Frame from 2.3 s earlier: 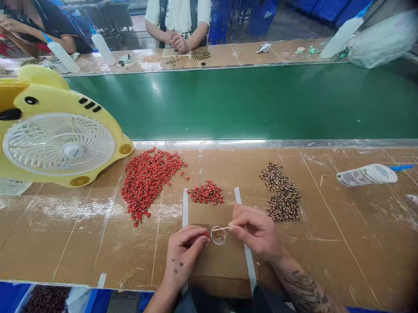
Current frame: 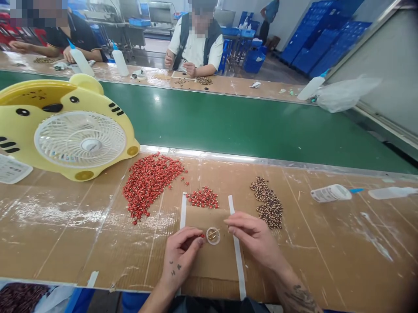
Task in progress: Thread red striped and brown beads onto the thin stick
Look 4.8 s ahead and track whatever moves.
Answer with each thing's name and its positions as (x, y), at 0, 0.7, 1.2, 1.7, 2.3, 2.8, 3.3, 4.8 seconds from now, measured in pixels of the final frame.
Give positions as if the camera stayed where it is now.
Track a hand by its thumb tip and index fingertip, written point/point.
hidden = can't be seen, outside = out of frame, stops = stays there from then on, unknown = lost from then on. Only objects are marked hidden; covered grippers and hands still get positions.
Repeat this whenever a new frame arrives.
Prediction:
red striped bead: (204, 236) (200, 241) (203, 250) (207, 238) hidden hidden hidden hidden
brown bead: (227, 226) (202, 241) (204, 250) (209, 239) hidden hidden hidden hidden
left hand: (201, 238)/(205, 236) (199, 246)/(203, 243) (201, 252)/(203, 254) (205, 240)/(209, 241) (186, 204)/(192, 204) (174, 190)/(178, 192) (172, 193)/(175, 198) (203, 234)/(202, 230)
right hand: (229, 227)/(222, 226) (205, 244)/(195, 243) (204, 248)/(203, 256) (212, 242)/(205, 243) (238, 221)/(233, 225) (223, 236)/(222, 240) (219, 237)/(217, 243) (221, 233)/(221, 240)

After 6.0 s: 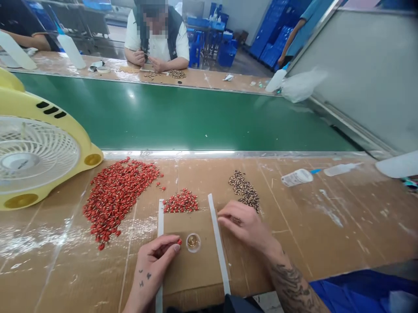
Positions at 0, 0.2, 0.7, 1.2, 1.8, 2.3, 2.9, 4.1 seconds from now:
red striped bead: (180, 242) (181, 241) (180, 242) (184, 241) (189, 243) (189, 248) (192, 237) hidden
brown bead: hidden hidden hidden (202, 228) (190, 243) (190, 247) hidden hidden
left hand: (181, 244)/(181, 240) (180, 244)/(180, 239) (180, 245)/(180, 241) (182, 246)/(186, 244) (187, 253)/(192, 249) (187, 253)/(192, 253) (188, 241)/(195, 242) (159, 196)/(167, 199)
right hand: (220, 217)/(220, 218) (241, 202)/(237, 203) (238, 197)/(237, 204) (203, 229)/(202, 228) (192, 246)/(189, 248) (193, 249)/(189, 252) (192, 237)/(189, 241) (199, 241)/(201, 245)

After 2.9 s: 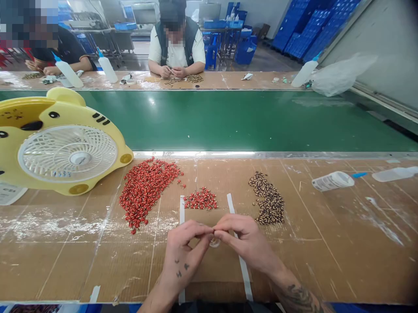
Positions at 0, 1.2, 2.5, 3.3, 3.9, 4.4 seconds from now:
left hand: (209, 233)/(216, 235) (181, 192)/(187, 196) (201, 238)/(201, 236) stops
right hand: (214, 230)/(210, 234) (219, 236)/(221, 241) (216, 231)/(217, 237) (258, 203)/(252, 202) (253, 203)/(251, 208) (239, 218)/(239, 221)

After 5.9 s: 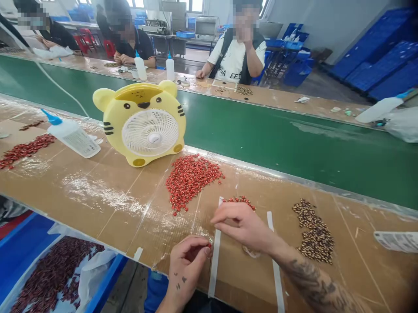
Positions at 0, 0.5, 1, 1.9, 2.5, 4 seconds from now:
red striped bead: (210, 246) (260, 250) (259, 250) (262, 218) hidden hidden
left hand: (207, 247)/(210, 246) (258, 253)/(260, 251) (257, 253)/(259, 255) (178, 219)/(174, 210) (183, 220)/(181, 222) (243, 240)/(238, 232)
right hand: (215, 225)/(210, 229) (264, 253)/(264, 253) (263, 252)/(259, 253) (269, 217)/(264, 220) (269, 248)/(264, 243) (265, 244)/(264, 252)

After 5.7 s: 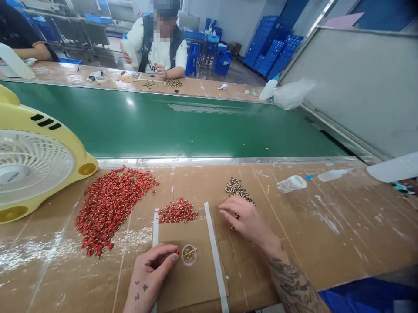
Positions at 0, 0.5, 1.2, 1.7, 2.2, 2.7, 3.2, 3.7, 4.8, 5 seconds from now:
brown bead: hidden hidden (181, 250) (176, 254) (175, 258) hidden hidden hidden hidden hidden
left hand: (179, 255)/(178, 251) (179, 256)/(178, 251) (175, 256)/(176, 253) (174, 257)/(177, 254) (173, 261)/(177, 259) (176, 217)/(183, 217) (112, 253)/(119, 248) (113, 265)/(123, 265) (176, 253)/(176, 250) (176, 253)/(177, 250)
right hand: (223, 211)/(219, 212) (234, 204)/(232, 210) (180, 250)/(184, 254) (178, 255)/(174, 261) (177, 258)/(175, 261) (202, 222)/(199, 221) (195, 253)/(195, 255) (190, 256)/(191, 263) (196, 242)/(198, 252) (193, 242)/(193, 252)

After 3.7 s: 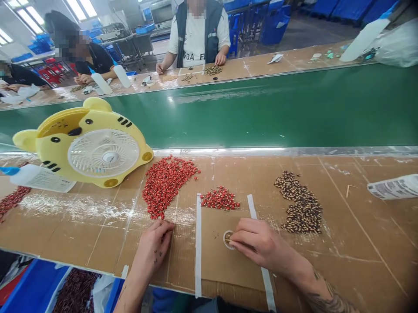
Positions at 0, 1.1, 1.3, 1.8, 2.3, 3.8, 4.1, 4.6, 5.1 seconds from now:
red striped bead: hidden (218, 234) (219, 232) (219, 232) (218, 233) (219, 233) (219, 235) (221, 237) (226, 222)
left hand: (168, 230)/(175, 232) (218, 234)/(219, 231) (219, 234)/(219, 232) (219, 235)/(219, 232) (219, 237)/(219, 233) (211, 236)/(223, 235) (216, 237)/(223, 238) (221, 240)/(223, 241) (223, 225)/(229, 226)
right hand: (233, 240)/(233, 247) (240, 229)/(241, 238) (236, 228)/(236, 237) (240, 237)/(246, 242) (289, 226)/(285, 227) (223, 232)/(222, 240) (221, 235)/(222, 240) (223, 237)/(221, 241) (229, 223)/(225, 226)

